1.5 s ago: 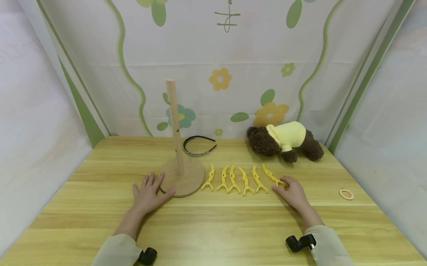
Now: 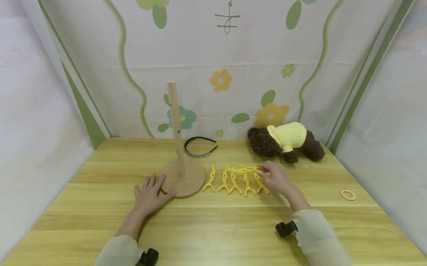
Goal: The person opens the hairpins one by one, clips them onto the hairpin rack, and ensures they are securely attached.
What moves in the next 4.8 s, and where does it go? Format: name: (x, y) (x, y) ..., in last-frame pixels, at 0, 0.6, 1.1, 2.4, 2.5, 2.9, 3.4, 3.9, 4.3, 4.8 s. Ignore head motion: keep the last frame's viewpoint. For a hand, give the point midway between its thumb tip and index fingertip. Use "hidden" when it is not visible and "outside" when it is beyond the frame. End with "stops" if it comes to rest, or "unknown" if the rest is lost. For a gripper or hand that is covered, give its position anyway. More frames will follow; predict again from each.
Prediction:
yellow hair clip: (242, 170) (208, 169) (189, 170) (186, 168) stops
right hand: (258, 171) (221, 168) (201, 169) (200, 165) (206, 166) (234, 167) (258, 174) (266, 186) stops

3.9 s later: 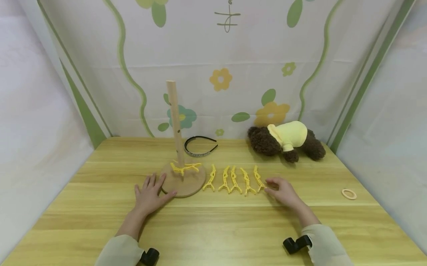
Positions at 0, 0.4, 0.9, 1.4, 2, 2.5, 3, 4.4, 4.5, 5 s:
yellow hair clip: (258, 178) (259, 177) (262, 177) (263, 176) (263, 177) (266, 171) (259, 163) (205, 155) (202, 157) (184, 161)
right hand: (266, 186) (270, 185) (268, 185) (271, 184) (273, 185) (278, 177) (271, 168) (218, 156) (214, 157) (199, 161)

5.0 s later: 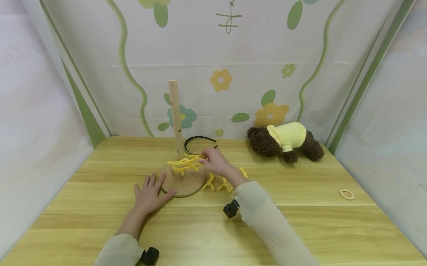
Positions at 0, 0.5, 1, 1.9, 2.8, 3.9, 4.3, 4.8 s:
yellow hair clip: (244, 174) (244, 174) (244, 174) (244, 174) (244, 174) (252, 179) stops
right hand: (199, 161) (194, 159) (193, 158) (236, 162) (251, 188) (259, 187) stops

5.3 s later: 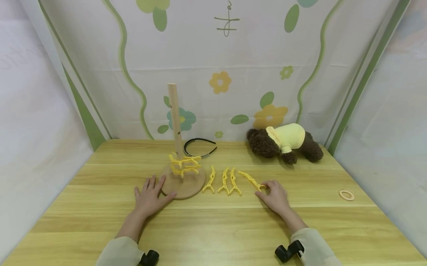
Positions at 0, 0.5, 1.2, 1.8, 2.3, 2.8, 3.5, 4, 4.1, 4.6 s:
yellow hair clip: (252, 180) (255, 180) (257, 171) (248, 154) (236, 139) (224, 134) (204, 145) (188, 149) (186, 149) (181, 150)
right hand: (259, 190) (265, 186) (268, 176) (259, 159) (249, 144) (237, 136) (217, 149) (199, 152) (197, 152) (192, 152)

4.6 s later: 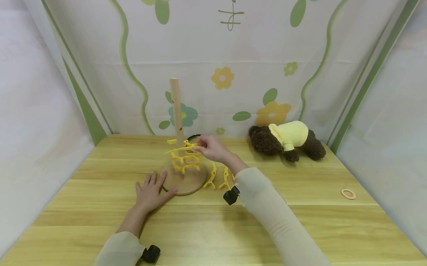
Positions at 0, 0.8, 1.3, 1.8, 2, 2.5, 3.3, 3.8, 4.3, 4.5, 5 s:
yellow hair clip: (234, 177) (234, 177) (234, 177) (234, 177) (234, 177) (235, 177) (239, 174) (240, 174) (241, 173) (243, 173) (246, 172)
right hand: (194, 149) (194, 147) (214, 152) (229, 167) (234, 173) (237, 185) (247, 180) (245, 182) (251, 179) (252, 179) (258, 175)

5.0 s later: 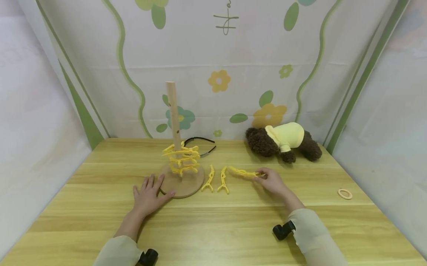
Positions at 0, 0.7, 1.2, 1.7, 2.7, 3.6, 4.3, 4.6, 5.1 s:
yellow hair clip: (244, 173) (243, 154) (240, 139) (231, 136) (189, 141) (181, 140) stops
right hand: (255, 176) (256, 155) (254, 140) (244, 136) (202, 141) (190, 141) (198, 139) (211, 147) (221, 173)

